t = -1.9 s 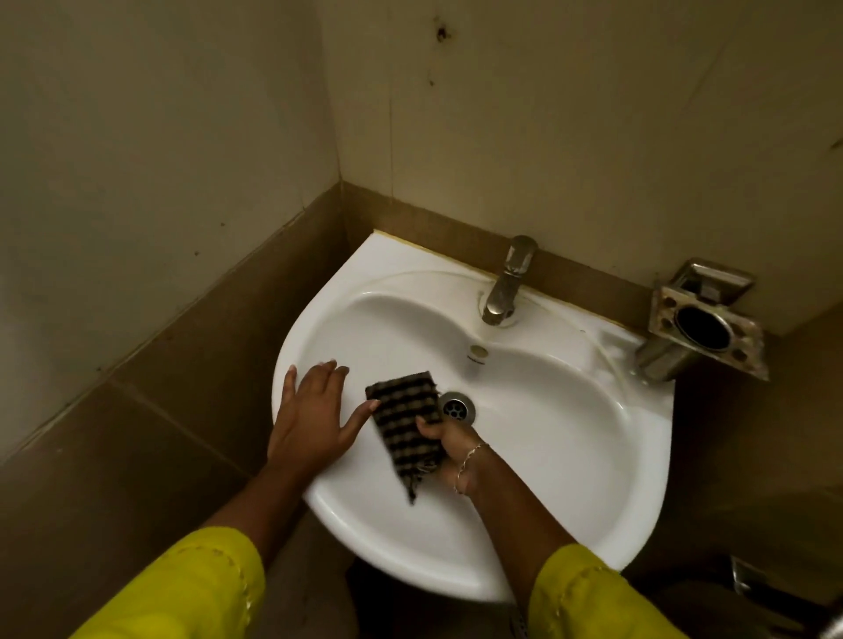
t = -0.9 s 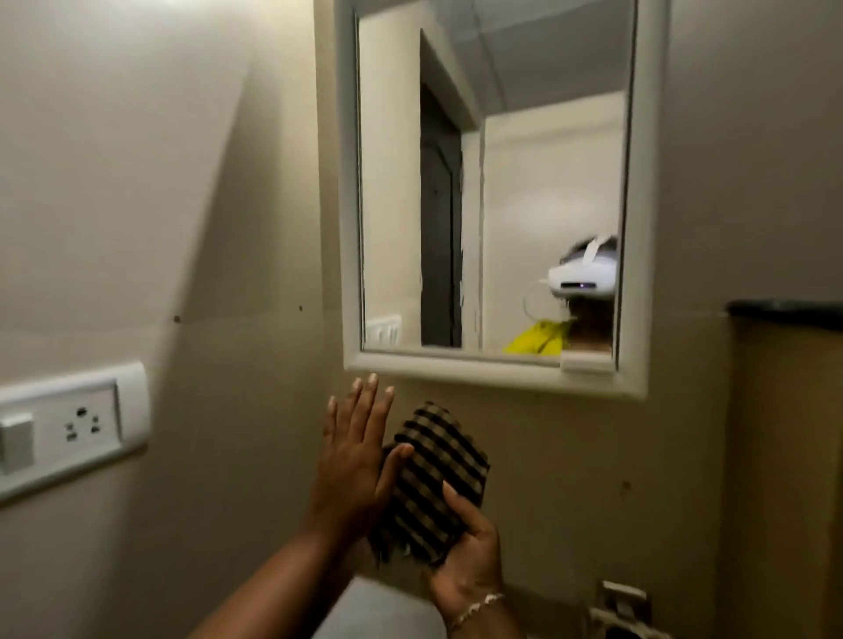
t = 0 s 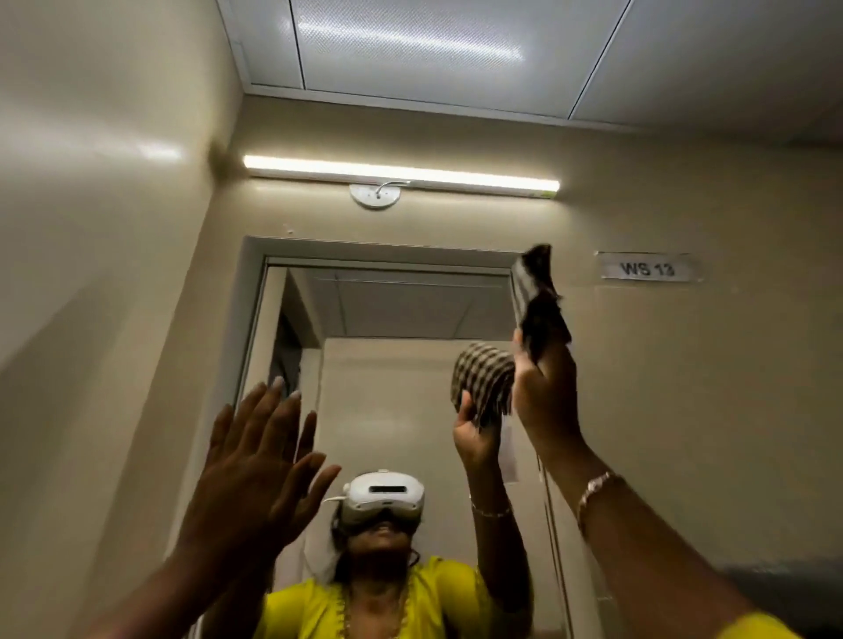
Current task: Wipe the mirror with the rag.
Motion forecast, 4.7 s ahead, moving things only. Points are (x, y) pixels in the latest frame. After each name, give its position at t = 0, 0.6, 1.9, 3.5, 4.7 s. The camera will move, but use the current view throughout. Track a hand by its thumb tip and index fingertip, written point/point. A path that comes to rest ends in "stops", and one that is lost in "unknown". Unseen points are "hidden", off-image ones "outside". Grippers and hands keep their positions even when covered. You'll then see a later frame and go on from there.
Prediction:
black and tan checkered rag: (539, 303) (478, 328) (345, 302) (489, 311) (302, 326)
left hand: (326, 437)/(295, 399) (312, 409)/(276, 361) (294, 423)/(250, 362) (281, 445)/(239, 377) (277, 414)/(242, 360)
right hand: (521, 340)/(527, 299) (443, 334)/(434, 301) (298, 294)/(310, 256) (449, 311)/(458, 270) (245, 324)/(263, 279)

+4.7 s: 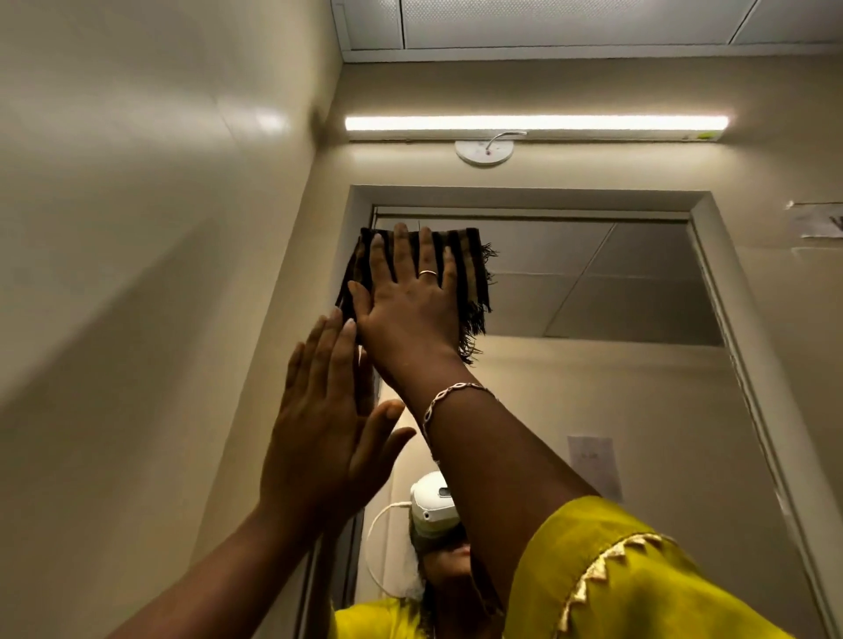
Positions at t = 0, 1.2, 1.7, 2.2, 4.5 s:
black and tan checkered rag: (419, 283) (685, 306) (684, 323) (526, 328) (592, 395)
right hand: (355, 277)/(376, 225) (624, 318)/(617, 257) (616, 318)/(637, 263) (456, 321)/(484, 266) (517, 384)/(545, 331)

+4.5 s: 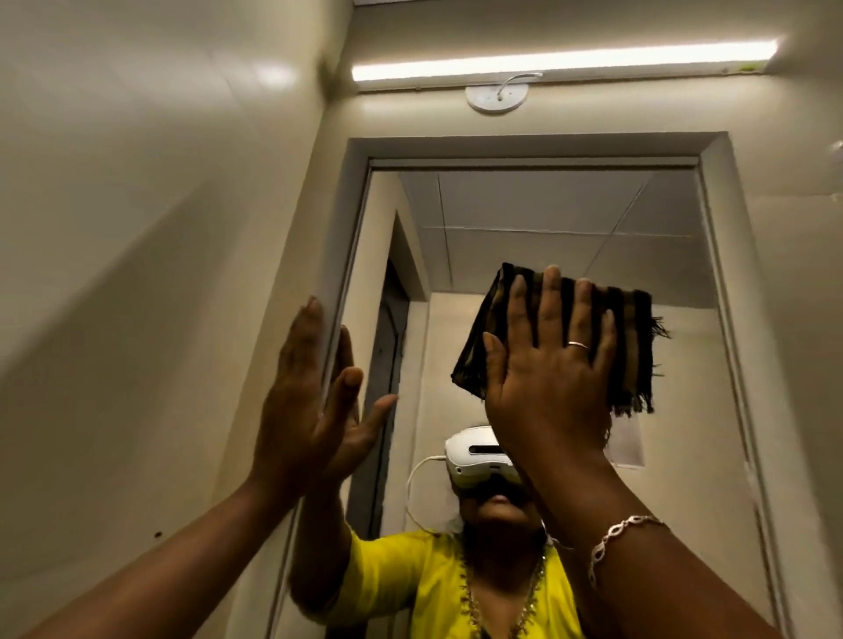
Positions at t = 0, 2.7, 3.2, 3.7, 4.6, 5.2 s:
black and tan checkered rag: (569, 343) (503, 380) (405, 359) (492, 399) (706, 458) (447, 438)
right hand: (495, 332)/(529, 281) (432, 379)/(471, 323) (335, 378)/(368, 313) (424, 410)/(446, 342) (612, 432)/(659, 373) (372, 427)/(420, 368)

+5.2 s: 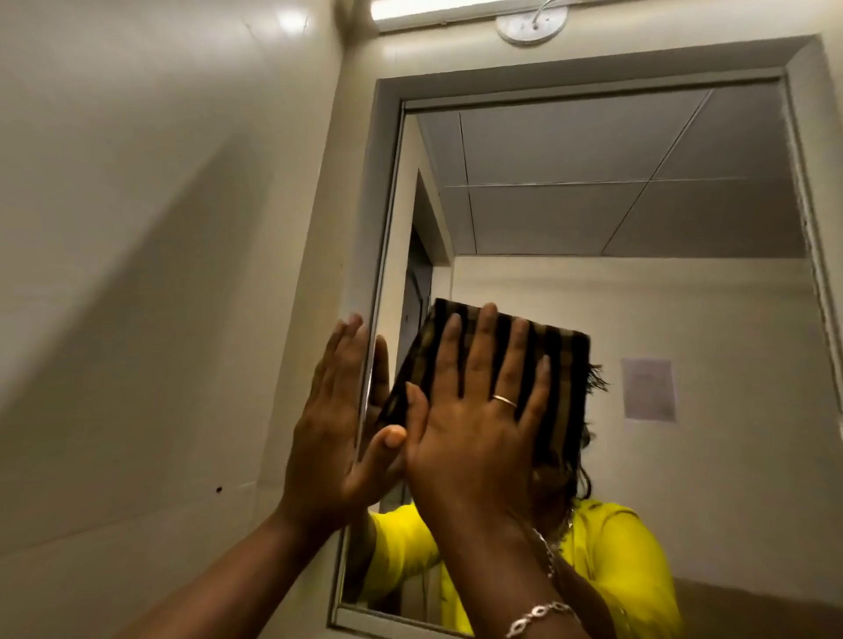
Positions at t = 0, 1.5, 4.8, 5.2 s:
black and tan checkered rag: (501, 390) (814, 490) (613, 585) (426, 541)
left hand: (404, 406)/(369, 322) (404, 468)/(347, 381) (402, 459)/(349, 385) (371, 460)/(352, 385)
right hand: (422, 382)/(468, 321) (698, 470)/(737, 395) (509, 589)/(543, 500) (343, 575)/(380, 469)

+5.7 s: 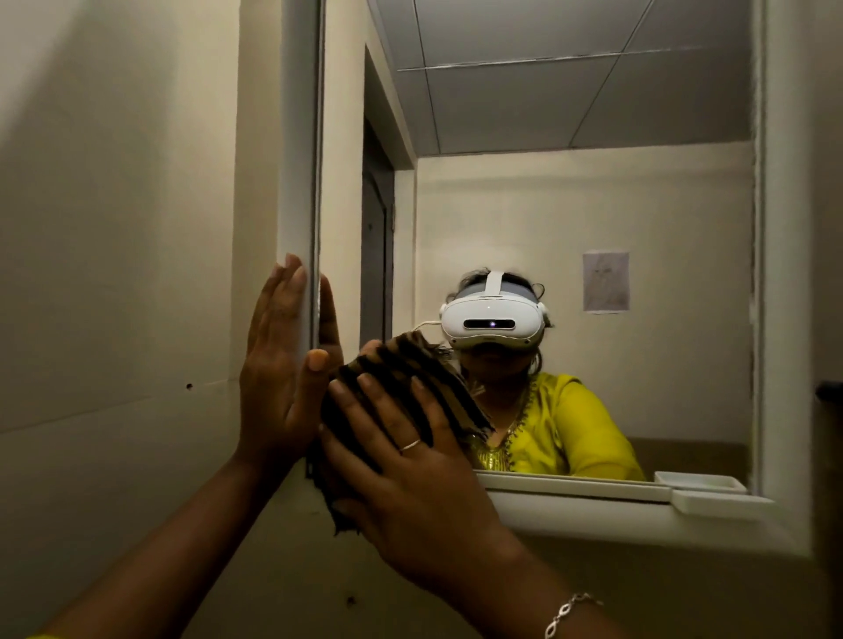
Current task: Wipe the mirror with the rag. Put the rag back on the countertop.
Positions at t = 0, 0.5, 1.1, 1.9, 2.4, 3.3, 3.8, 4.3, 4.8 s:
black and tan checkered rag: (389, 432) (497, 472) (728, 489) (827, 497) (666, 578) outside outside outside outside
left hand: (325, 331)/(297, 269) (355, 340)/(295, 276) (475, 372)/(408, 285) (793, 429)/(681, 312) (666, 430)/(642, 396) unknown
right hand: (347, 496)/(330, 416) (494, 515)/(465, 497) (727, 533)/(653, 470) outside/(732, 391) (716, 452)/(659, 427) outside outside outside outside

